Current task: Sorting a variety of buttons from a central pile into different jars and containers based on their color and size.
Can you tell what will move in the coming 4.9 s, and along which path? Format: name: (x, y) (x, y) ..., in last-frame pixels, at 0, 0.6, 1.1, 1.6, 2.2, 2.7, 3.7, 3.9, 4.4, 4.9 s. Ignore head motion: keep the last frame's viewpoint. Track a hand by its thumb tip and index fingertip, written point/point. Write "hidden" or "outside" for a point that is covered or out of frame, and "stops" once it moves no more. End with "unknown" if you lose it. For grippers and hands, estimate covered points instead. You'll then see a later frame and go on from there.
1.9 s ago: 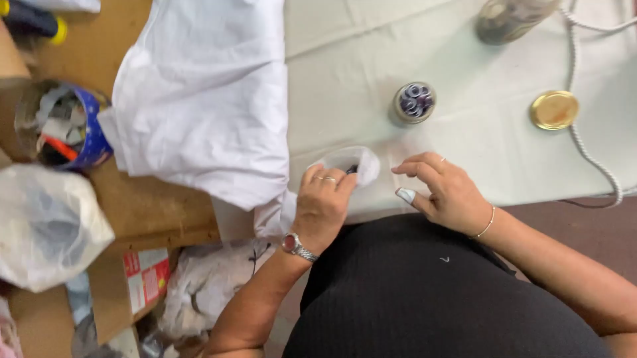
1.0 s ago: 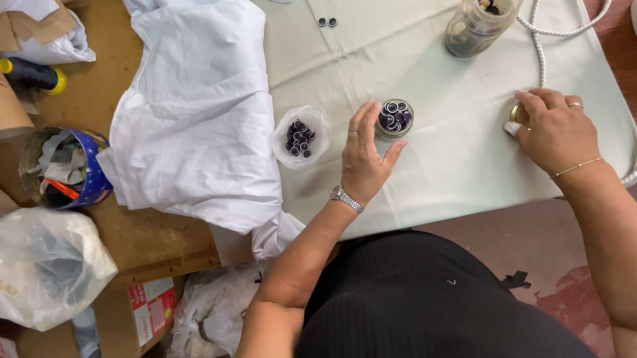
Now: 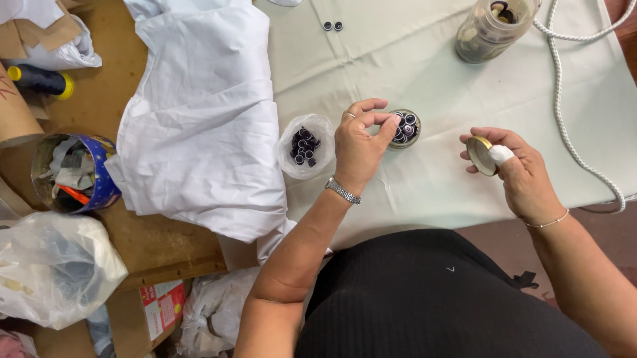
gold metal jar lid: (482, 155) (392, 115) (461, 166) (395, 88) (332, 62) stops
small glass jar of dark buttons: (402, 129) (394, 130) (433, 199) (391, 109) (335, 74) stops
large clear plastic jar: (494, 30) (494, 30) (494, 30) (494, 30) (472, 94) (467, 128) (523, 115) (526, 98) (515, 88) (515, 88)
left hand: (394, 119)/(396, 123) (408, 151)/(388, 106) (444, 195)/(467, 145) (416, 122)/(381, 86) (365, 85)/(311, 69) (429, 170)/(380, 122) (380, 157)/(363, 128) (407, 155)/(416, 139) (419, 152)/(418, 161) (432, 132)/(431, 143)
right hand: (493, 150)/(473, 135) (383, 143)/(374, 110) (457, 205)/(404, 203) (501, 60)/(579, 8) (477, 132)/(490, 65) (488, 139)/(463, 109) (509, 146)/(543, 87) (501, 126)/(553, 75) (509, 128)/(552, 93) (513, 139)/(537, 116)

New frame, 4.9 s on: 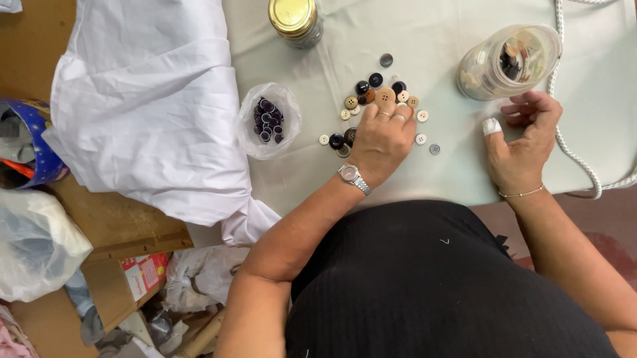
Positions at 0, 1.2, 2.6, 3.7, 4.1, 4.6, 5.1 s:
large clear plastic jar: (506, 64) (506, 64) (487, 101) (525, 104) (526, 50) (519, 44) (519, 44)
pile of assorted buttons: (378, 107) (382, 115) (382, 115) (394, 111) (397, 110) (383, 106) (382, 115)
left hand: (408, 112)/(407, 124) (319, 113)/(320, 112) (349, 127)/(356, 122) (400, 141)/(404, 123) (399, 139)/(380, 88) (382, 137)/(403, 120) (351, 174)/(349, 163)
right hand: (495, 123)/(524, 99) (490, 123)/(527, 94) (475, 145)/(512, 65) (511, 144)/(549, 76) (494, 75)/(555, 39) (415, 147)/(404, 119) (434, 162)/(432, 138)

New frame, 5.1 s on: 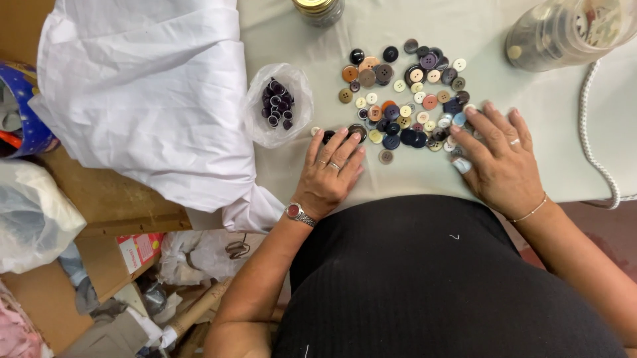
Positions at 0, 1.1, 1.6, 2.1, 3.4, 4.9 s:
large clear plastic jar: (564, 32) (566, 28) (504, 71) (546, 57) (575, 22) (575, 22)
left hand: (364, 162)/(363, 150) (359, 162)/(363, 154) (358, 159)/(360, 156) (358, 160)/(361, 156) (398, 182)/(400, 134) (372, 177)/(370, 157)
right hand: (452, 155)/(454, 130) (525, 58)/(631, 6) (525, 95)/(487, 61) (573, 81)/(550, 44) (439, 144)/(442, 112) (447, 142)/(449, 128)

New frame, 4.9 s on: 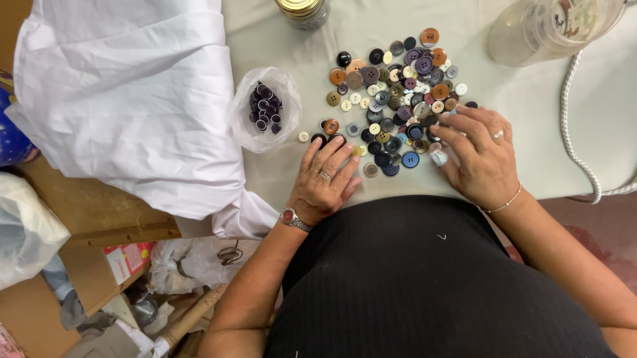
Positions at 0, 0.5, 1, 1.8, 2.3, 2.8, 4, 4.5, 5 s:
large clear plastic jar: (547, 28) (547, 28) (547, 28) (578, 41) (573, 42) (574, 50) (539, 30) (532, 32) (532, 31)
left hand: (362, 178)/(358, 158) (362, 178)/(357, 159) (363, 177)/(358, 160) (366, 178)/(365, 165) (364, 177)/(364, 165) (364, 178)/(364, 166) (359, 181)/(344, 185) (360, 183)/(335, 193) (359, 181)/(334, 193)
right hand: (434, 141)/(435, 128) (403, 131)/(421, 75) (426, 156)/(431, 108) (502, 82)/outside (510, 83)/outside (505, 95)/outside (507, 28)/(541, 20) (498, 33)/(535, 16) (492, 27)/(558, 1)

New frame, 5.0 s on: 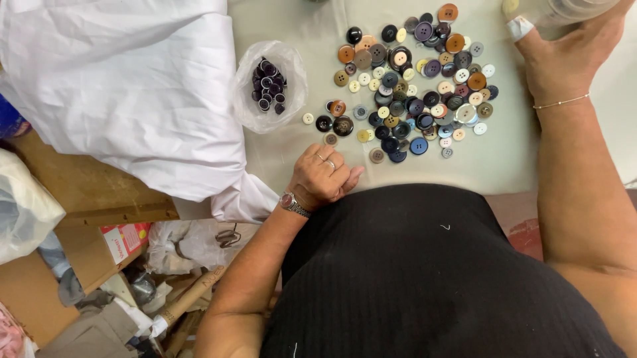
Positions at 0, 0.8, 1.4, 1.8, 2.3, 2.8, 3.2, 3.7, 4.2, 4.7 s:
large clear plastic jar: (557, 10) outside stops
pile of assorted buttons: (416, 87) (408, 86) (409, 85) (408, 88) (406, 87) (408, 87) (412, 83) (413, 88) (405, 87) (392, 97)
left hand: (363, 167)/(337, 178) (395, 145)/(389, 103) (372, 143)/(372, 138) (366, 140)/(368, 143) (367, 143)/(368, 143) (365, 143)/(367, 143) (364, 144)/(367, 143) (365, 143)/(366, 143) (366, 154)/(364, 133) (367, 174)/(327, 123)
right hand: (514, 5)/outside (450, 137)/(466, 105) (462, 133)/(476, 107) (470, 140)/(467, 125) (431, 155)/(450, 99) (449, 111)/(456, 94) (396, 128)/(397, 112) (482, 110)/(478, 99) (446, 85)/(455, 59) (438, 123)/(436, 90)

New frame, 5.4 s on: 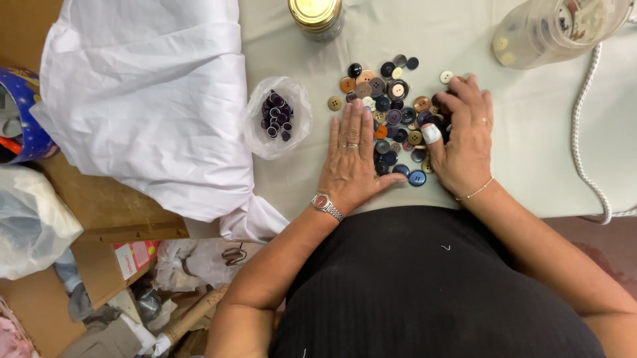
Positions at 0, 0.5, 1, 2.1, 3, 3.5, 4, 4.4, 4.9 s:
pile of assorted buttons: (396, 119) (393, 120) (393, 125) (397, 123) (397, 131) (408, 129) stops
left hand: (408, 179)/(369, 111) (412, 163)/(392, 110) (368, 160)/(359, 139) (350, 156)/(351, 140) (355, 169)/(352, 162) (344, 172)/(340, 164) (401, 184)/(397, 138) (380, 185)/(378, 142) outside/(399, 349)
right hand: (422, 128)/(441, 94) (403, 133)/(403, 119) (424, 56)/(412, 55) (466, 61)/(457, 11) (443, 152)/(430, 138) (467, 169)/(461, 164) (457, 172)/(456, 165) stops

